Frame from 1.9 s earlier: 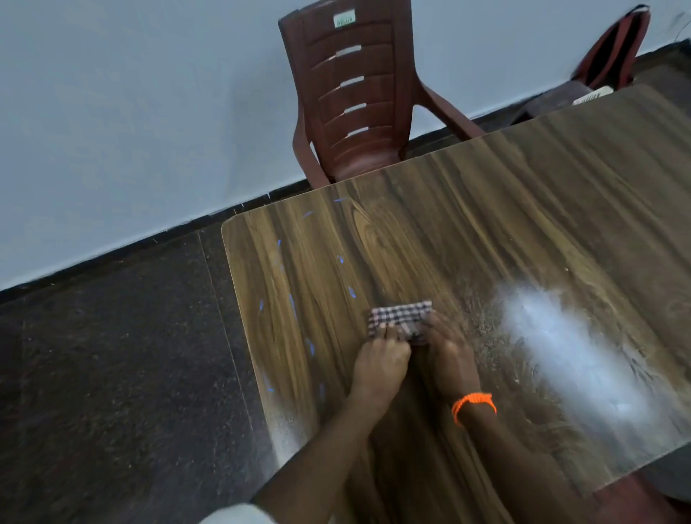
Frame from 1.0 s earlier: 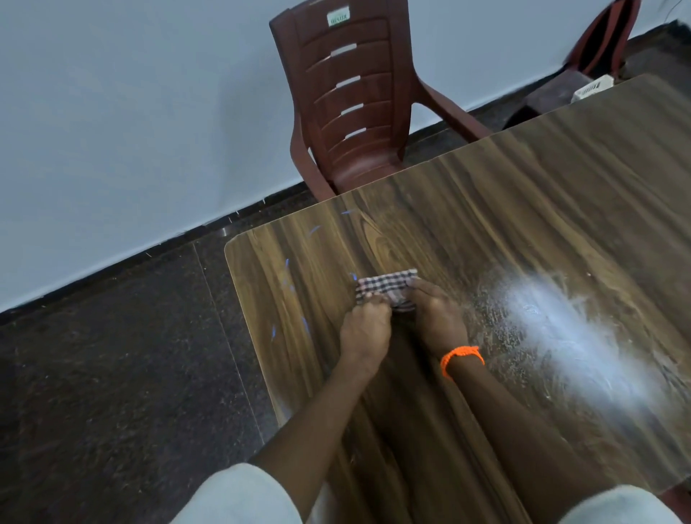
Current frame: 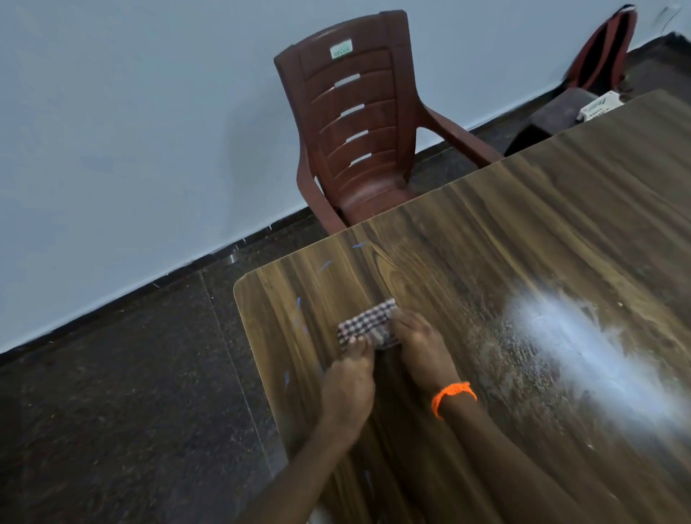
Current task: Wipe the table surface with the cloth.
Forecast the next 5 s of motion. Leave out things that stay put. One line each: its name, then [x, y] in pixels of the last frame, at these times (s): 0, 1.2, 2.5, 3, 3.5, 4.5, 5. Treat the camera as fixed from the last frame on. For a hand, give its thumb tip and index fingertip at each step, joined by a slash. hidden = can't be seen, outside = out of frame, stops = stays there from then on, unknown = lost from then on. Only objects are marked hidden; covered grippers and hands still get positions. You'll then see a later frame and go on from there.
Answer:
folded checkered cloth: [369, 324] [385, 250] [327, 239] [325, 285] [287, 269] [325, 344] [313, 349]
left hand: [365, 362]/[372, 347] [372, 261]/[378, 261] [319, 251]/[325, 247] [318, 297]/[325, 298] [271, 285]/[286, 275] [317, 367]/[327, 363] [300, 374]/[310, 362]
right hand: [393, 334]/[385, 329] [407, 265]/[401, 262] [349, 244]/[344, 245] [356, 295]/[344, 288] [315, 272]/[310, 273] [365, 351]/[347, 343] [345, 356]/[331, 350]

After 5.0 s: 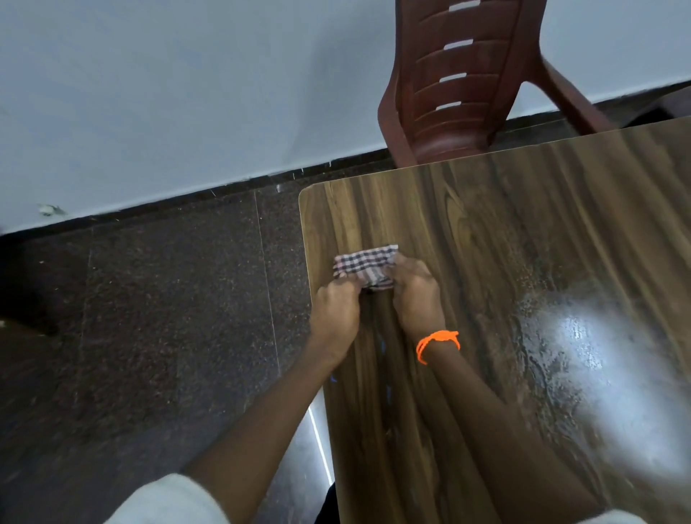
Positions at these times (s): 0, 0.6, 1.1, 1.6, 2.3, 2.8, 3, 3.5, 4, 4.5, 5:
folded checkered cloth: [367, 266] [393, 284] [414, 352] [393, 384] [398, 422] [427, 426] [401, 453] [438, 482] outside outside outside
left hand: [351, 283]/[361, 277] [373, 302]/[384, 295] [396, 386]/[407, 365] [375, 410]/[387, 390] [371, 459]/[391, 430] [408, 457]/[422, 435] [376, 496]/[395, 467] [420, 519]/[433, 504] outside outside outside
right hand: [396, 281]/[384, 272] [425, 301]/[412, 291] [457, 370]/[438, 357] [425, 406]/[413, 389] [433, 448]/[417, 431] [467, 447]/[448, 436] [437, 478]/[420, 461] [477, 502]/[461, 482] outside outside outside

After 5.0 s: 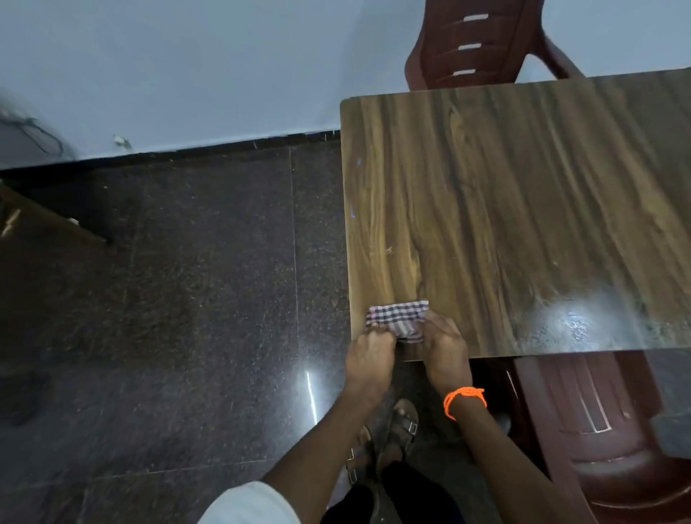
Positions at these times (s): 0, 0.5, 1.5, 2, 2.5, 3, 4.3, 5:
folded checkered cloth: [398, 320] [394, 339] [379, 272] [388, 274] [370, 267] [360, 218] [370, 174] [375, 155]
left hand: [379, 336]/[387, 336] [390, 375]/[387, 359] [362, 296]/[367, 279] [375, 310]/[378, 291] [367, 293]/[359, 280] [358, 239]/[353, 228] [361, 193]/[363, 180] [368, 171]/[371, 164]
right hand: [426, 338]/[415, 324] [422, 359]/[412, 345] [402, 291]/[390, 278] [414, 288]/[401, 279] [396, 288]/[384, 272] [376, 234]/[372, 224] [389, 185]/[382, 180] [395, 170]/[387, 161]

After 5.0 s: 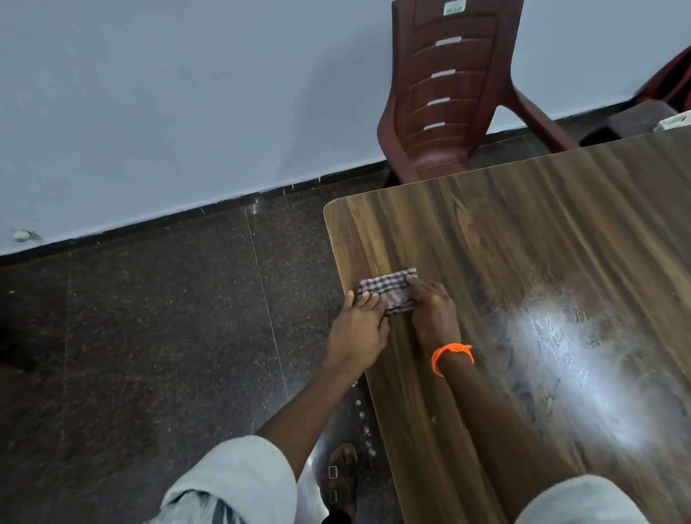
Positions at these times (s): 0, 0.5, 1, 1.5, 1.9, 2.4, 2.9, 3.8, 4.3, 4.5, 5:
folded checkered cloth: [389, 291] [394, 314] [362, 278] [372, 233] [375, 256] [373, 195] [345, 206] [365, 301] [397, 401] [415, 447] outside
left hand: [386, 318]/[384, 300] [394, 345]/[390, 318] [361, 320]/[355, 298] [365, 260]/[362, 244] [366, 298]/[365, 272] [364, 212]/[363, 204] [336, 223]/[334, 211] [359, 331]/[357, 310] [392, 445]/[383, 410] [407, 496]/[398, 456] outside
right hand: [417, 307]/[405, 296] [422, 331]/[412, 319] [387, 291]/[378, 281] [397, 249]/[386, 240] [404, 275]/[388, 258] [397, 209]/[387, 201] [367, 218]/[359, 212] [391, 317]/[382, 308] [428, 425]/[416, 406] [446, 476]/[433, 455] outside

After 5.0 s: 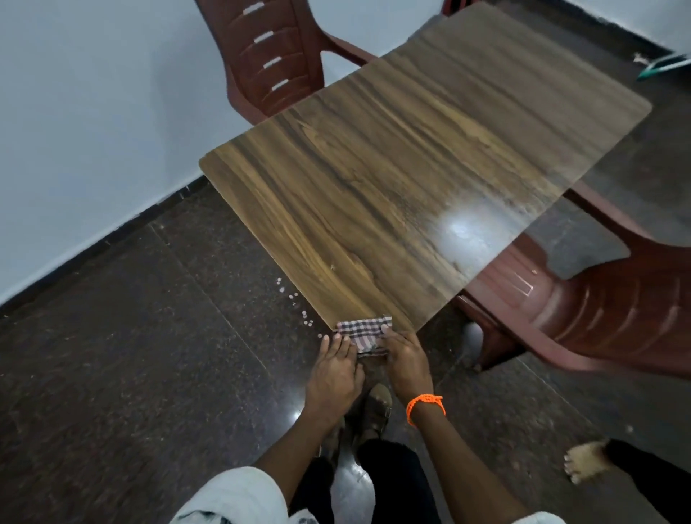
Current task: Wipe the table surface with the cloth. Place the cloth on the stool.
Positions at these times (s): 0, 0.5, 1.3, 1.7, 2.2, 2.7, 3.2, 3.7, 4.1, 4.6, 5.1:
folded checkered cloth: [365, 335] [376, 356] [472, 352] [657, 338] outside outside outside outside outside outside outside
left hand: [359, 366]/[352, 343] [350, 350]/[344, 369] [463, 362]/[458, 363] [630, 339]/[623, 337] outside outside outside outside outside outside outside
right hand: [386, 356]/[377, 342] [406, 359]/[413, 363] [498, 359]/[497, 353] outside outside outside outside outside outside outside outside

